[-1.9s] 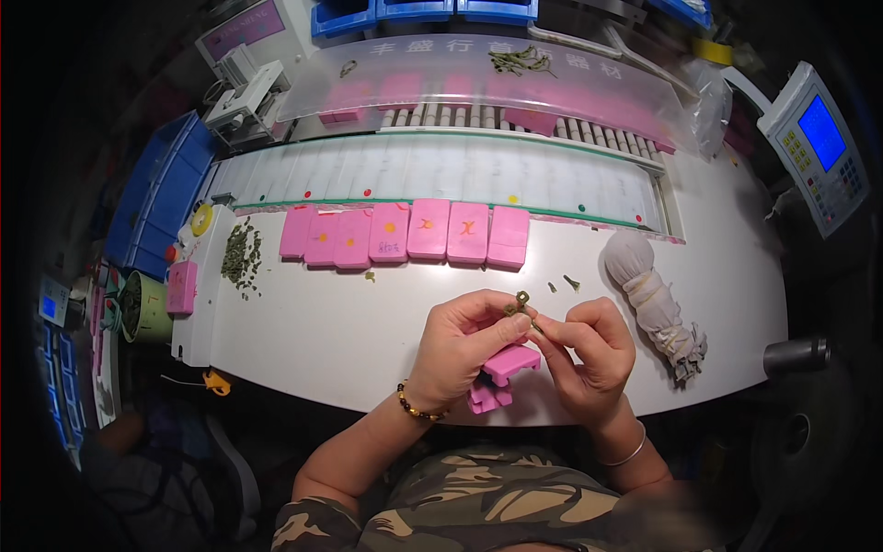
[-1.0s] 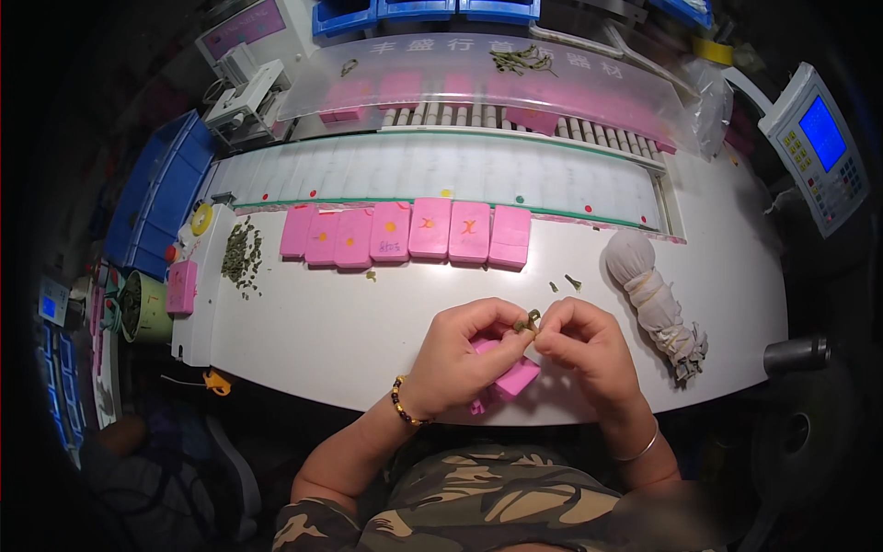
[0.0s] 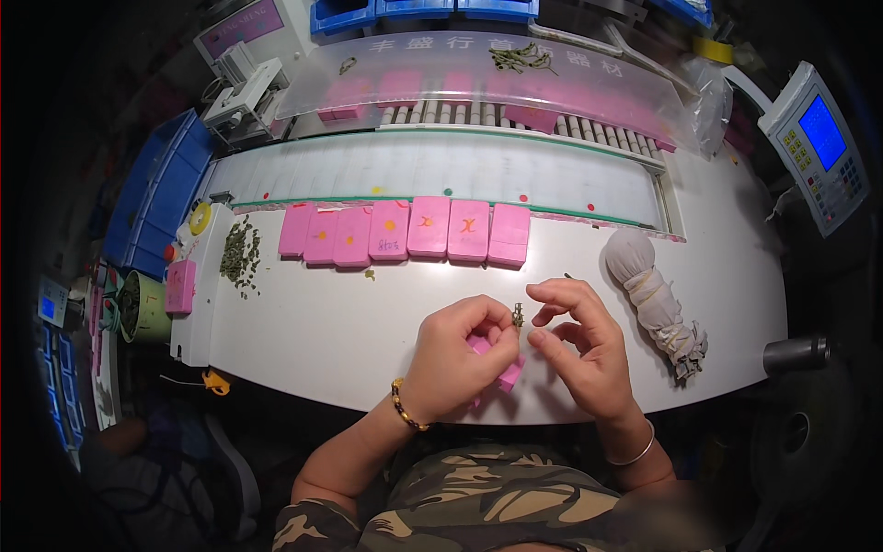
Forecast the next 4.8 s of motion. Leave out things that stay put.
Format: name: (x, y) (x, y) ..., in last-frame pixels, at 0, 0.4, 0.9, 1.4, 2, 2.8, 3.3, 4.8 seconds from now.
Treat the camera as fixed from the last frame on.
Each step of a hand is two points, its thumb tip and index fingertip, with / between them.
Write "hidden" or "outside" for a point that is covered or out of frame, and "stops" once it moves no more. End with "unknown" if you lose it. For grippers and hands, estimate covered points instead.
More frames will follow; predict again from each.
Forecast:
left hand: (514, 334)/(507, 332) (505, 336)/(507, 323) (509, 336)/(515, 318) (511, 328)/(512, 315) (506, 331)/(503, 329) unknown
right hand: (532, 337)/(531, 293) (519, 347)/(528, 310) (528, 337)/(530, 316) (536, 333)/(536, 315) (537, 332)/(535, 309) (536, 329)/(533, 310) (535, 331)/(538, 304) (541, 331)/(546, 314)

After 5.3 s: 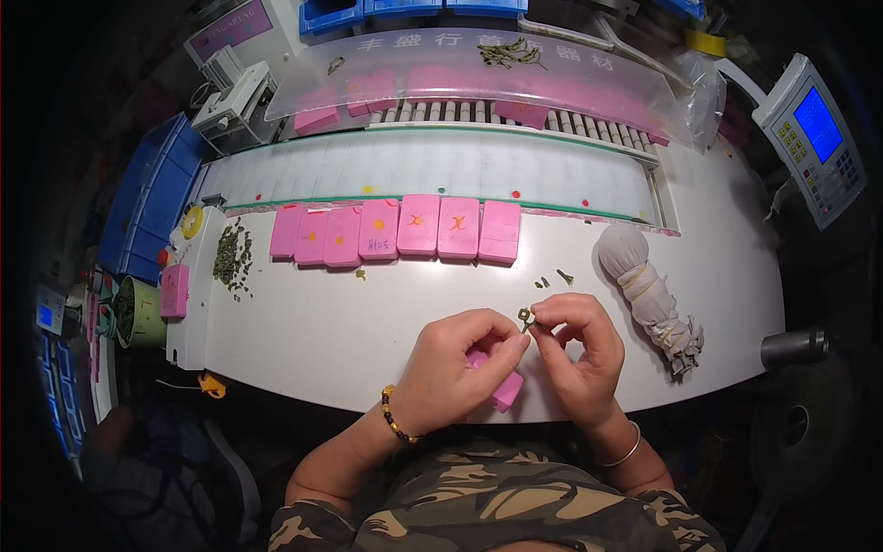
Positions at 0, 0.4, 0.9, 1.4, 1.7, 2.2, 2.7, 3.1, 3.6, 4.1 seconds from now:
pink rubber mold with blue core: (499, 382) (496, 375) (489, 366) (490, 366) (481, 401) (475, 405) (448, 379) (316, 92) (491, 301) (524, 336)
small green wax casting: (526, 317) (525, 323) (527, 324) (527, 324) (521, 324) (517, 325) (494, 301) hidden hidden hidden
left hand: (517, 344)/(512, 339) (510, 339)/(507, 334) (501, 331)/(505, 321) (505, 335)/(504, 328) (511, 346)/(504, 355) (510, 349)/(504, 360) (484, 322)/(480, 334) (344, 50)/(350, 67) (491, 200)/(507, 252) (517, 294)/(532, 312)
right hand: (538, 329)/(544, 315) (534, 338)/(541, 317) (527, 343)/(540, 310) (526, 344)/(534, 309) (524, 342)/(519, 302) (521, 343)/(512, 305) (526, 335)/(523, 286) (531, 339)/(528, 298) (525, 309)/(530, 267) (557, 296)/(551, 297)

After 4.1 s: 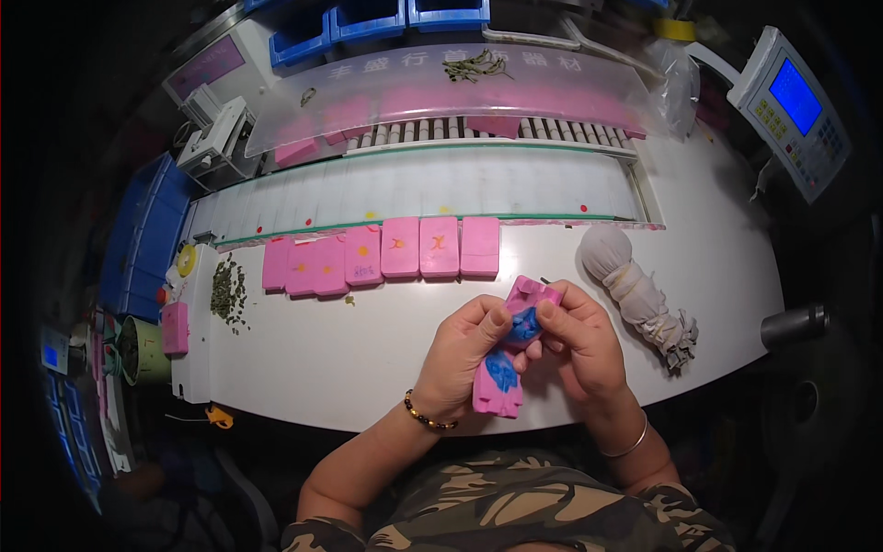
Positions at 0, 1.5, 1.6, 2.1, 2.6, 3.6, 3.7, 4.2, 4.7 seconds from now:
pink rubber mold with blue core: (510, 346) (485, 336) (478, 325) (445, 334) (449, 315) (543, 356) (541, 365) (509, 337) (518, 351)
white cloth powder pouch: (633, 294) (610, 281) (600, 294) (574, 336) (618, 306) stops
left hand: (499, 307)/(517, 322) (470, 249)/(502, 294) (456, 237)/(492, 271) (407, 260)/(454, 266) (402, 233)/(449, 254) (511, 351)/(520, 337) (506, 363)/(518, 349) (484, 324)/(494, 317) (509, 374)/(503, 341)
right hand: (540, 304)/(535, 306) (584, 312)/(542, 274) (576, 320)/(549, 285) (551, 370)/(501, 350) (595, 322)/(577, 276) (540, 350)/(550, 334) (539, 364)/(549, 349) (524, 340)/(521, 298) (521, 364)/(525, 332)

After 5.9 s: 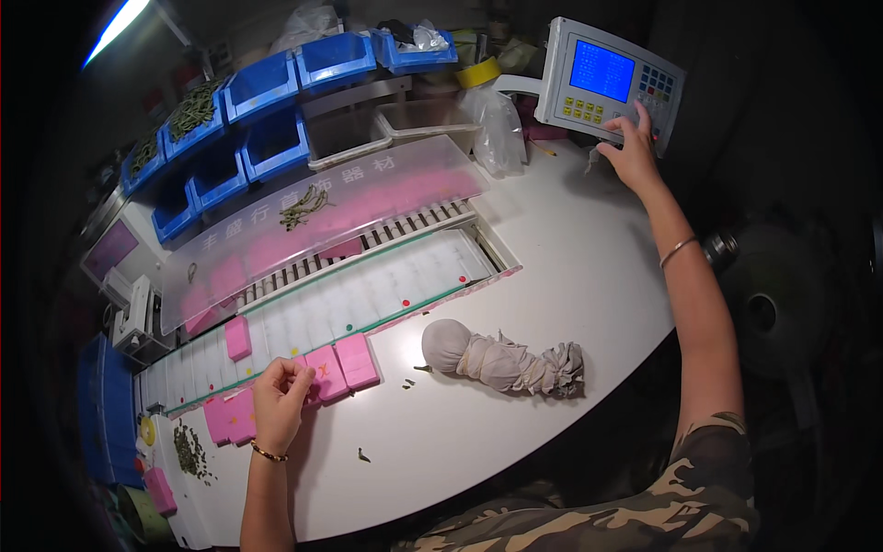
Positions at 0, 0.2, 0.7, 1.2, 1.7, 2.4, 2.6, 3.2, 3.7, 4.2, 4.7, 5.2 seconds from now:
pink rubber mold with blue core: (357, 362) (357, 362) (357, 362) (357, 362) (355, 361) (417, 403) (411, 413) (413, 423) (396, 437) (383, 411) (358, 443) (365, 440)
small green wax casting: hidden hidden hidden hidden hidden hidden hidden hidden hidden (370, 420) (353, 429) (370, 451)
left hand: (307, 369)/(303, 376) (297, 369)/(293, 376) (299, 369)/(293, 374) (299, 369)/(294, 374) (356, 379)/(341, 341) (425, 441)/(391, 417) (424, 445)/(403, 435) (385, 444)/(391, 454) (415, 457)/(381, 444) (398, 442)/(338, 386) (317, 398)/(348, 407) (323, 398)/(355, 408)
right hand: (602, 145)/(611, 129) (602, 144)/(607, 128) (603, 136)/(605, 124) (601, 137)/(603, 122) (538, 212)/(528, 188) (414, 410)/(394, 376) (406, 436)/(389, 390) (424, 398)/(390, 396) (408, 459)/(389, 414) (414, 407)/(399, 358) (397, 483)/(374, 457) (388, 442)/(373, 427)

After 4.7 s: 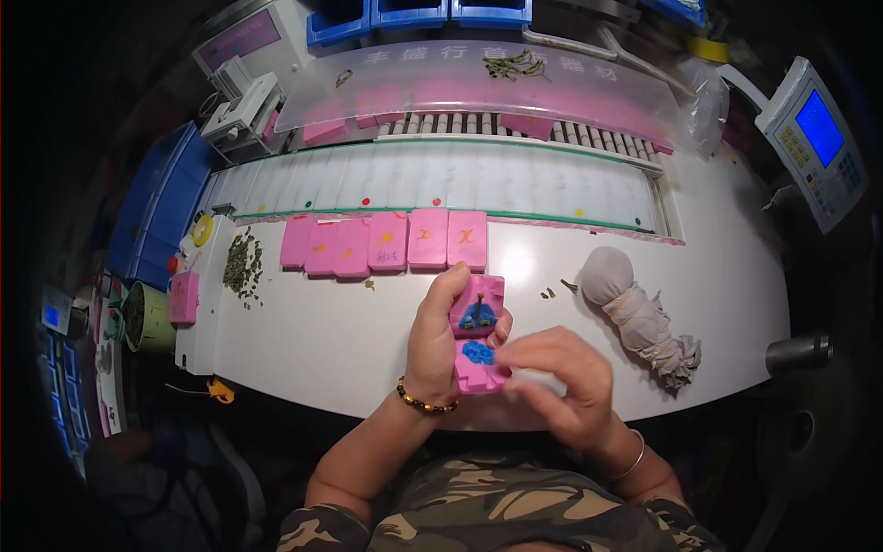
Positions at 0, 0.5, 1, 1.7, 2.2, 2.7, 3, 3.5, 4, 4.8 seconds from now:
pink rubber mold with blue core: (479, 334) (484, 334) (500, 390) (496, 389) (485, 394) (497, 385) (496, 369) stops
small green wax casting: (477, 315) (498, 350) (527, 314) (527, 342) (507, 314) (518, 321) (525, 326) (538, 328) stops
left hand: (455, 263)/(483, 289) (457, 266)/(488, 293) (520, 325)/(536, 331) (514, 357)/(518, 354) (508, 336)/(513, 342) (514, 342)/(513, 338) (511, 342)/(508, 332) (503, 339)/(508, 329) (503, 340)/(506, 334) (511, 338)/(515, 332)
right hand: (499, 398)/(501, 359) (520, 348)/(523, 326) (534, 345)/(552, 345) (530, 367)/(541, 357) (556, 321)/(554, 308) (540, 336)/(541, 299) (520, 353)/(529, 304) (533, 344)/(529, 310) (535, 340)/(530, 307) (529, 341)/(520, 316)

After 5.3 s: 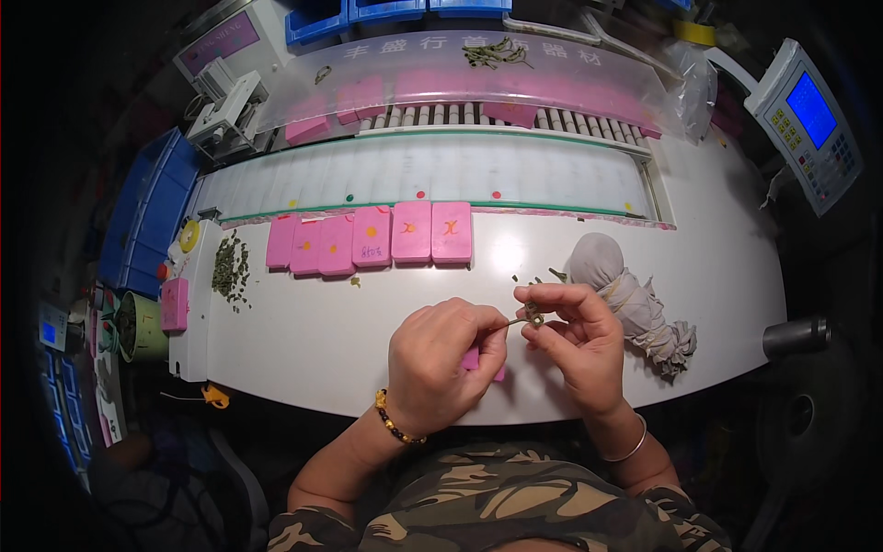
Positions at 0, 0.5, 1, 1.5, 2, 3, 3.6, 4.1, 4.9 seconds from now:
pink rubber mold with blue core: (484, 364) (466, 348) (341, 66) (519, 339) (533, 346) (494, 334) (500, 316) (477, 321) (537, 344)
white cloth powder pouch: (629, 299) (629, 299) (629, 299) (629, 299) (629, 299) (626, 301) (614, 307) (578, 346) (631, 300)
small green wax casting: (531, 316) (514, 302) hidden hidden hidden hidden hidden hidden hidden
left hand: (493, 330)/(498, 325) (478, 319)/(478, 309) (355, 16)/(348, 26) (512, 264)/(519, 291) (524, 318)/(531, 315) (489, 271)/(512, 305) (475, 259)/(500, 288) (453, 265)/(469, 275) (505, 305)/(516, 308)
right hand: (528, 333)/(532, 293) (530, 325)/(534, 282) (531, 328)/(534, 289) (520, 315)/(525, 299) (555, 306)/(552, 299) (576, 296)/(591, 251) (603, 323)/(582, 290) (559, 372)/(509, 356) (538, 334)/(545, 315)

